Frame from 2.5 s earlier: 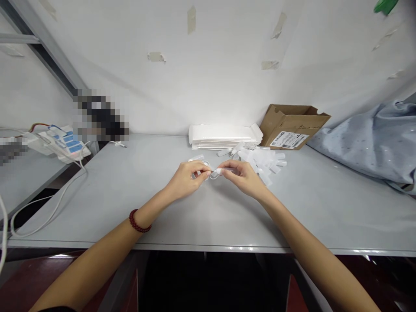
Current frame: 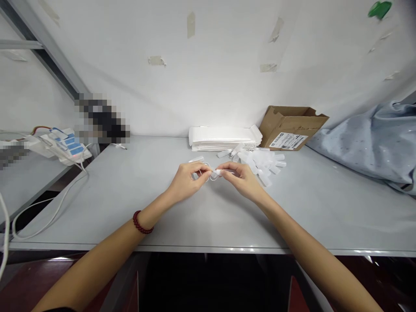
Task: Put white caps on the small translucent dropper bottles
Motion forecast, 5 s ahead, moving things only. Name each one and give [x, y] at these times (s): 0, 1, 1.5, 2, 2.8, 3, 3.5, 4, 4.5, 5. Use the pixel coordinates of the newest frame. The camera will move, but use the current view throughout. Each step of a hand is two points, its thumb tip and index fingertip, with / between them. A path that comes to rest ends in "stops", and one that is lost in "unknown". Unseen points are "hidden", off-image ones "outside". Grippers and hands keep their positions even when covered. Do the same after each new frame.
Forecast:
small translucent dropper bottle: hidden [229, 166] [226, 167] [224, 162] [223, 171] [223, 170] [222, 171] stops
left hand: [212, 170]/[213, 176] [194, 155]/[192, 162] [192, 155]/[191, 154] [202, 160]/[203, 156] [211, 168]/[213, 168] [211, 168]/[214, 168] [212, 169]/[213, 170] [213, 171]/[214, 174] [213, 173]/[214, 177] [212, 167]/[211, 173]
right hand: [219, 170]/[214, 172] [232, 167]/[225, 165] [232, 169]/[223, 169] [226, 162]/[220, 165] [224, 164]/[218, 167] [224, 164]/[218, 167] [224, 164]/[217, 168] [221, 166]/[216, 171] stops

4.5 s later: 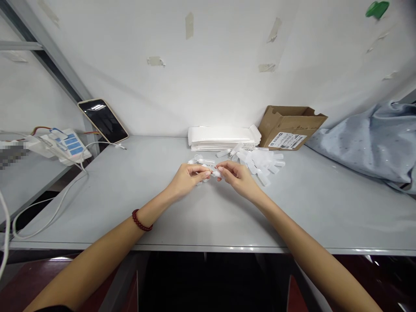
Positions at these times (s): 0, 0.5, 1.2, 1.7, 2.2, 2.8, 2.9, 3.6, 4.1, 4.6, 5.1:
small translucent dropper bottle: [218, 173] [218, 171] [217, 166] [217, 168] [218, 164] [218, 165] [218, 165] [210, 170] [210, 170] [210, 170] hidden
small translucent dropper bottle: hidden hidden hidden hidden hidden hidden hidden [236, 158] [238, 161] [231, 166] [218, 176]
left hand: [212, 173]/[213, 177] [210, 167]/[210, 172] [206, 162]/[204, 169] [206, 165]/[205, 172] [201, 157]/[206, 164] [205, 161]/[207, 165] [205, 162]/[207, 166] [201, 161]/[199, 168] [200, 159]/[199, 159] [210, 168]/[210, 170] [207, 163]/[209, 162]
right hand: [219, 168]/[215, 172] [217, 166]/[214, 170] [222, 166]/[216, 169] [220, 167]/[216, 172] [221, 164]/[213, 165] [221, 164]/[214, 166] [221, 164]/[214, 166] [234, 158]/[232, 157] [240, 166]/[242, 168] [232, 172]/[232, 171] [219, 183]/[215, 180]

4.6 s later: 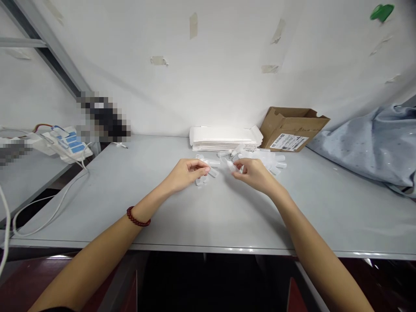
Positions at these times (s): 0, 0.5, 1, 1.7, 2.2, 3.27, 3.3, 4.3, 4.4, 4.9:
small translucent dropper bottle: [232, 166] [220, 177] [220, 178] [222, 173] [222, 171] [222, 173] stops
left hand: [211, 168]/[211, 170] [209, 163]/[211, 162] [210, 164]/[210, 164] [208, 162]/[209, 156] [207, 160]/[205, 156] [210, 165]/[208, 162] [210, 165]/[208, 162] [211, 167]/[209, 166] stops
right hand: [233, 173]/[233, 172] [220, 184]/[216, 180] [220, 183]/[216, 178] [220, 178]/[218, 172] [220, 177]/[219, 171] [220, 178]/[217, 172] [220, 178]/[217, 172] [220, 179]/[218, 179] stops

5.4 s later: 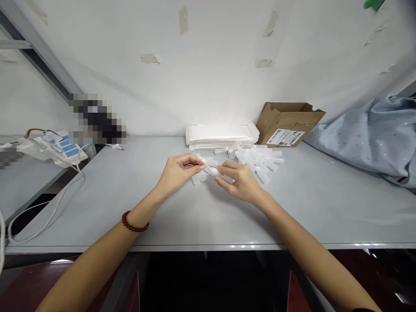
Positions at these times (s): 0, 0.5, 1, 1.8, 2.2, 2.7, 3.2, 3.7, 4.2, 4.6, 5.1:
left hand: [207, 167]/[204, 165] [207, 167]/[204, 167] [207, 170]/[207, 171] [206, 163]/[205, 168] [209, 165]/[207, 172] [209, 169]/[207, 175] [207, 162]/[208, 169] [209, 169]/[207, 178] [206, 165]/[205, 172] [197, 158]/[197, 159] [196, 158]/[196, 157]
right hand: [217, 177]/[213, 175] [217, 177]/[215, 177] [217, 178]/[214, 177] [216, 175]/[215, 175] [216, 177]/[215, 178] [215, 178]/[216, 180] [213, 177]/[214, 177] [213, 180]/[214, 181] [210, 179]/[212, 177] [226, 154]/[217, 152] [227, 152]/[219, 149]

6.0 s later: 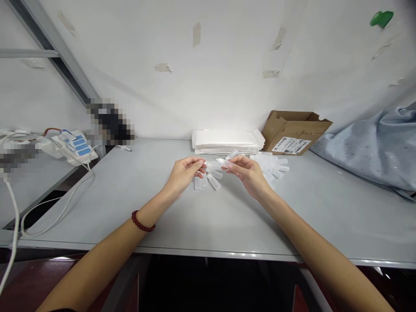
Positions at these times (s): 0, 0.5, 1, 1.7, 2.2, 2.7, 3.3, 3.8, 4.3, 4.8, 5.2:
small translucent dropper bottle: [226, 163] [226, 164] [224, 166] [226, 166] [226, 167] [226, 168] [226, 168] [225, 169] [226, 168] [224, 171] [222, 172]
left hand: [205, 160]/[206, 162] [205, 160]/[206, 165] [210, 164]/[211, 169] [211, 167]/[213, 169] [210, 168]/[212, 170] [210, 169]/[212, 172] [212, 168]/[210, 171] [211, 169]/[209, 173] [209, 164]/[211, 170] [211, 169]/[210, 174] [211, 171]/[210, 175]
right hand: [229, 164]/[231, 163] [228, 167]/[231, 164] [226, 169]/[229, 166] [227, 168]/[227, 164] [226, 168]/[224, 164] [226, 170]/[222, 165] [226, 168]/[224, 165] [225, 169]/[223, 167] [227, 168]/[224, 165] [225, 170]/[222, 168] [224, 171]/[221, 169]

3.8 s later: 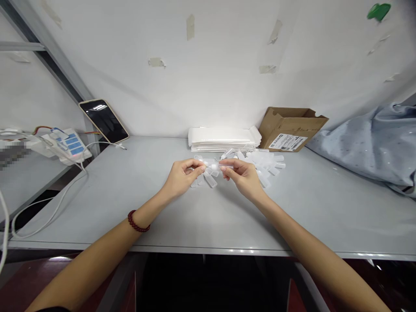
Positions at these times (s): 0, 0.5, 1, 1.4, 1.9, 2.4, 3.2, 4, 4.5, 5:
small translucent dropper bottle: [220, 166] [220, 165] [218, 168] [217, 169] [219, 166] [217, 178] stops
small translucent dropper bottle: [228, 153] [228, 153] [228, 153] [228, 153] [228, 153] [228, 153] [223, 161] [219, 167] [225, 159] [227, 157]
left hand: [207, 167]/[205, 171] [204, 161]/[207, 167] [207, 167]/[205, 171] [207, 168]/[206, 173] [205, 161]/[210, 167] [203, 166]/[203, 170] [201, 166]/[200, 160] [201, 164]/[201, 162] [201, 164]/[201, 162] [208, 164]/[210, 174]
right hand: [221, 166]/[219, 165] [223, 165]/[220, 162] [220, 167]/[218, 165] [220, 168]/[217, 167] [222, 165]/[220, 163] [231, 157]/[228, 151] [229, 160]/[223, 161] [213, 173]/[210, 167] [222, 160]/[224, 157] [234, 148]/[234, 150]

